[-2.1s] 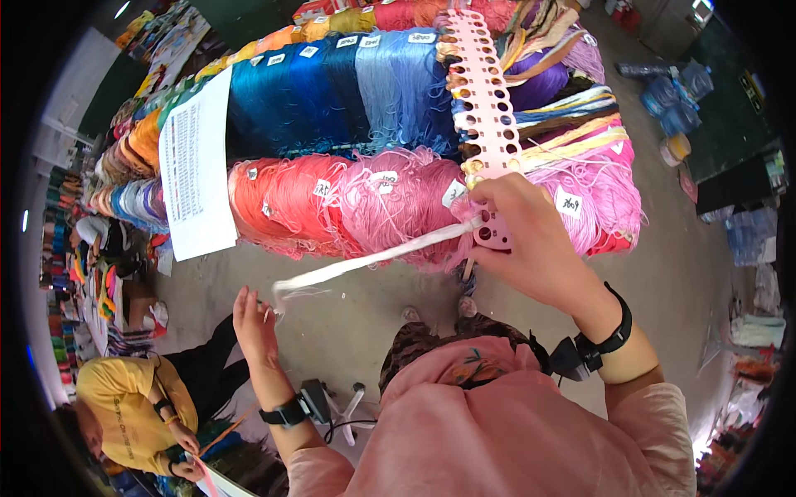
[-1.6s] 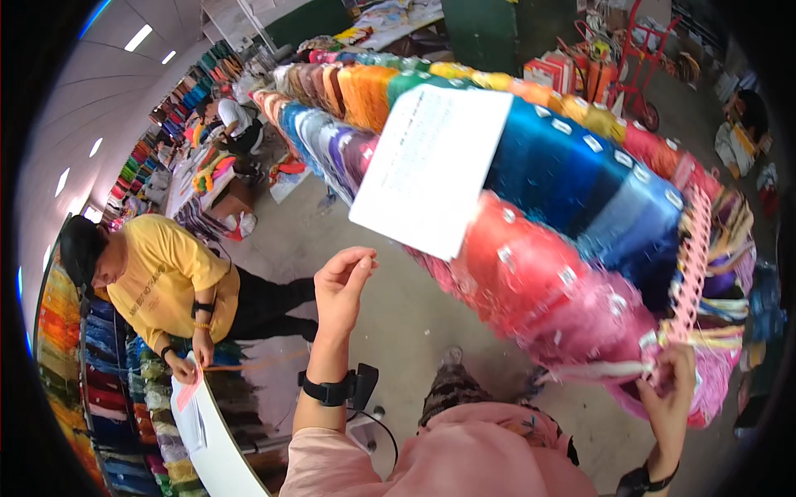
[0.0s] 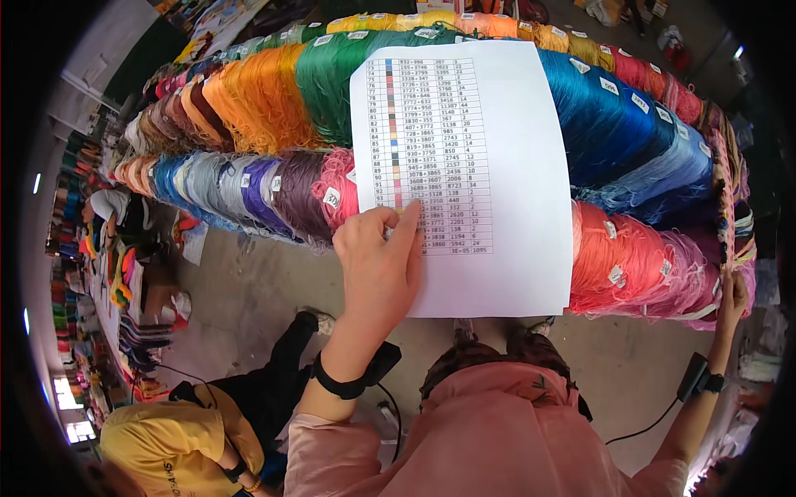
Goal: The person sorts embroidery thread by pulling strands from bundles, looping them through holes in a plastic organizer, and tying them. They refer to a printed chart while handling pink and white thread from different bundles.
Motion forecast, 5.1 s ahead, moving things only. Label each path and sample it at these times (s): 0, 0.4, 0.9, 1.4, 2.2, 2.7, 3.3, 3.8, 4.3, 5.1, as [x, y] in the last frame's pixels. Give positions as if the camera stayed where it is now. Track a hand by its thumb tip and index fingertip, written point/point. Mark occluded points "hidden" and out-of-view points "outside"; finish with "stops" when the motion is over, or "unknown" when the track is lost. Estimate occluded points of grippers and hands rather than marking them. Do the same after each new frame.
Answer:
pink plastic thread organizer: [725, 205] [726, 205] [726, 200] [724, 199] [723, 225] stops
coral pink thread strand: hidden hidden hidden hidden [567, 271] [588, 326] [601, 309] [655, 367] [702, 392] [729, 396]
left hand: [413, 240]/[417, 207] [409, 241]/[413, 209] [331, 269]/[316, 250] [526, 344]/[541, 329] [567, 272]/[561, 266] [574, 302]/[571, 303] [576, 281]/[570, 276] [642, 381]/[652, 375] [688, 428]/[701, 419] [696, 405]/[700, 401]
right hand: [729, 273]/[728, 286] [729, 273]/[729, 288] [727, 273]/[727, 286] [723, 269]/[721, 280] [729, 329]/[731, 328] [649, 339]/[652, 334] [631, 326]/[633, 323] [665, 382]/[672, 367] [701, 426]/[705, 421] unknown

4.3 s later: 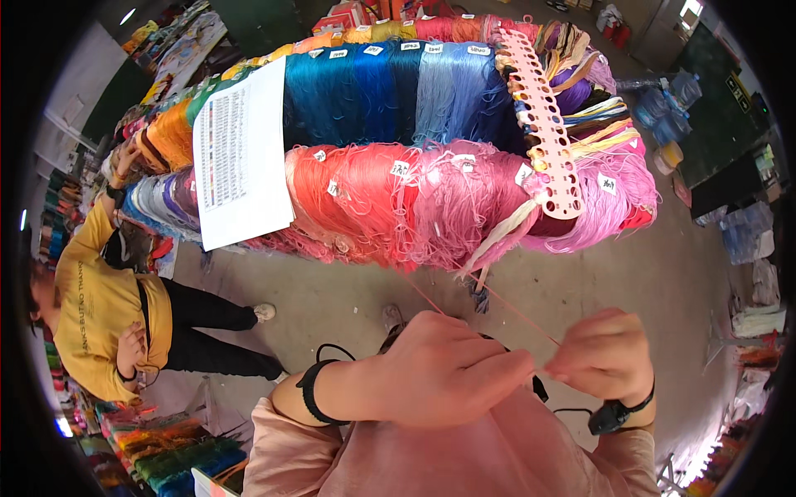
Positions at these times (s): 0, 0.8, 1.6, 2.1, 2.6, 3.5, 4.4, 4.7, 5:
pink plastic thread organizer: [544, 118] [544, 118] [537, 118] [536, 119] [536, 116] [531, 128] [517, 130] [509, 129] [495, 132]
coral pink thread strand: [516, 313] [648, 337] [546, 208] [547, 209] [553, 202] [394, 286] hidden hidden hidden
left hand: [507, 374]/[521, 358] [565, 350]/[572, 344] [526, 218]/[539, 211] [544, 213]/[549, 215] [531, 207]/[548, 209] [251, 321]/[251, 303] outside outside [504, 27]/[508, 25]
right hand: [554, 378]/[558, 368] [754, 391]/[741, 405] [573, 207]/[574, 194] [564, 207]/[566, 197] [570, 206]/[572, 198] [545, 224]/[552, 202] [546, 230]/[546, 206] [549, 213]/[549, 197] [548, 215]/[553, 208]

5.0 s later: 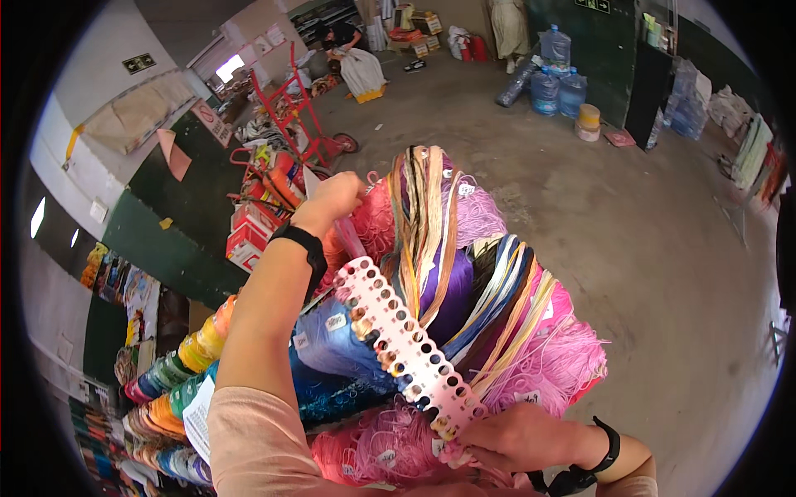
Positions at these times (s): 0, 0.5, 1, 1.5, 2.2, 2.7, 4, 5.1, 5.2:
pink plastic thread organizer: [410, 348] [407, 347] [417, 341] [414, 308] [414, 308] [414, 308] [430, 319] [429, 372] [428, 378]
rose pink thread strand: [364, 189] [344, 196] [327, 181] [479, 495] outside [490, 467] [473, 441] [488, 456] [488, 455]
left hand: [357, 200]/[361, 193] [339, 193]/[338, 193] [304, 165]/[302, 169] outside outside [478, 465]/[486, 452] [468, 446]/[481, 441] [455, 485]/[470, 477] [466, 479]/[482, 470]
right hand: [478, 455]/[481, 445] [475, 452]/[477, 444] [475, 447]/[469, 437] [503, 496]/[487, 479] unknown

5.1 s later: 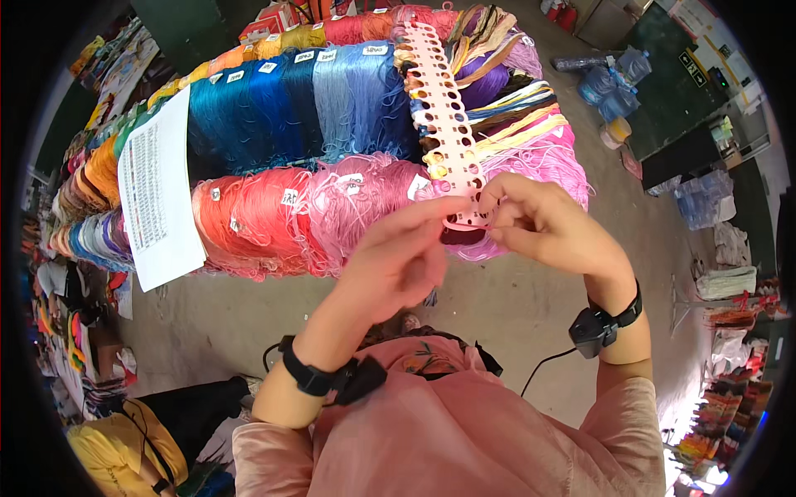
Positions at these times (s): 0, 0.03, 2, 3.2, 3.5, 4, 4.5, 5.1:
pink plastic thread organizer: [445, 118] [445, 118] hidden [342, 107] stops
printed paper color chart: [158, 190] [158, 190] [158, 190] [167, 191] [181, 177] [215, 168] [202, 165] [202, 165]
bright pink thread strands: hidden hidden hidden hidden hidden [147, 237] [138, 249] [137, 272]
left hand: [430, 228]/[452, 224] [446, 225]/[468, 223] [168, 244]/[159, 224] [158, 258]/[153, 239] [176, 247]/[171, 226] [146, 241]/[145, 239] [138, 253]/[141, 252] [137, 291]/[137, 288]
right hand: [505, 230]/[490, 212] [506, 233]/[492, 214] [561, 59]/[555, 55] [451, 47]/[456, 40] [257, 153]/[269, 128] [290, 135]/[285, 131] [165, 216]/[159, 212] [137, 253]/[124, 243]

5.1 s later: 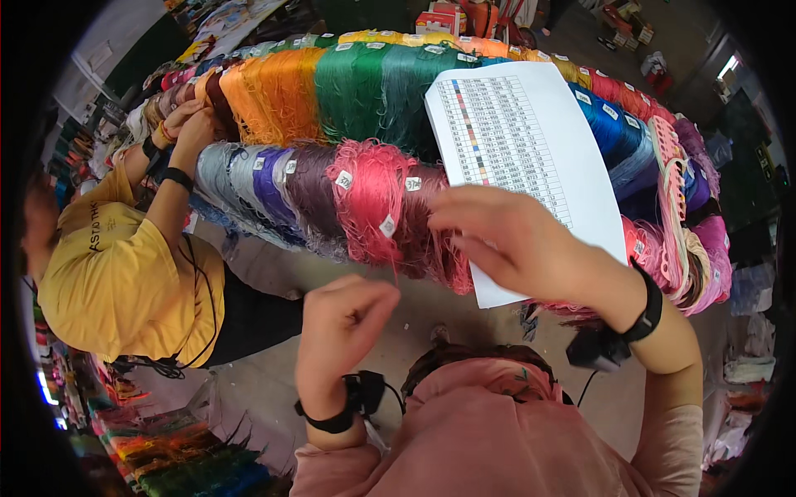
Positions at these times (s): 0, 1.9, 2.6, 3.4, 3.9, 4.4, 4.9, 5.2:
pink plastic thread organizer: [670, 199] [670, 199] [670, 199] [679, 198] [721, 259] [717, 267] [709, 272] [711, 271]
bright pink thread strands: [396, 267] [621, 166] [708, 219] [694, 211] [697, 181] [698, 189] [683, 203] [683, 204]
left hand: [386, 297]/[385, 291] outside [682, 103]/[670, 105] [645, 153]/[641, 160] [697, 181]/[695, 187] [690, 221]/[683, 219] [680, 209]/[678, 209] [681, 203]/[681, 210]

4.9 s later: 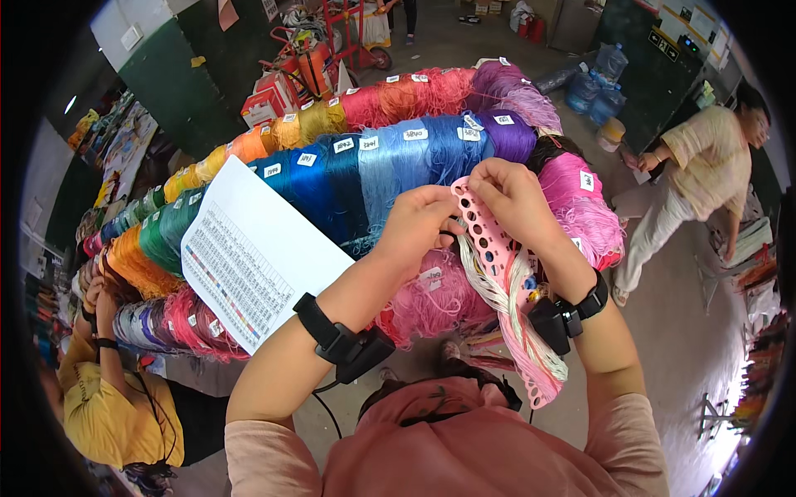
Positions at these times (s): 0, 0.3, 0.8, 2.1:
pink plastic thread organizer: [504, 280] [494, 283] [465, 316] [474, 312]
bright pink thread strands: [463, 189] [463, 190] [476, 199] [390, 256]
left hand: [457, 201]/[462, 199] [456, 193]/[466, 198] [456, 184]/[473, 184] [255, 381]/[246, 366]
right hand: [479, 185]/[479, 188] [476, 187]/[477, 187] [489, 190]/[485, 187] [492, 206]/[480, 179]

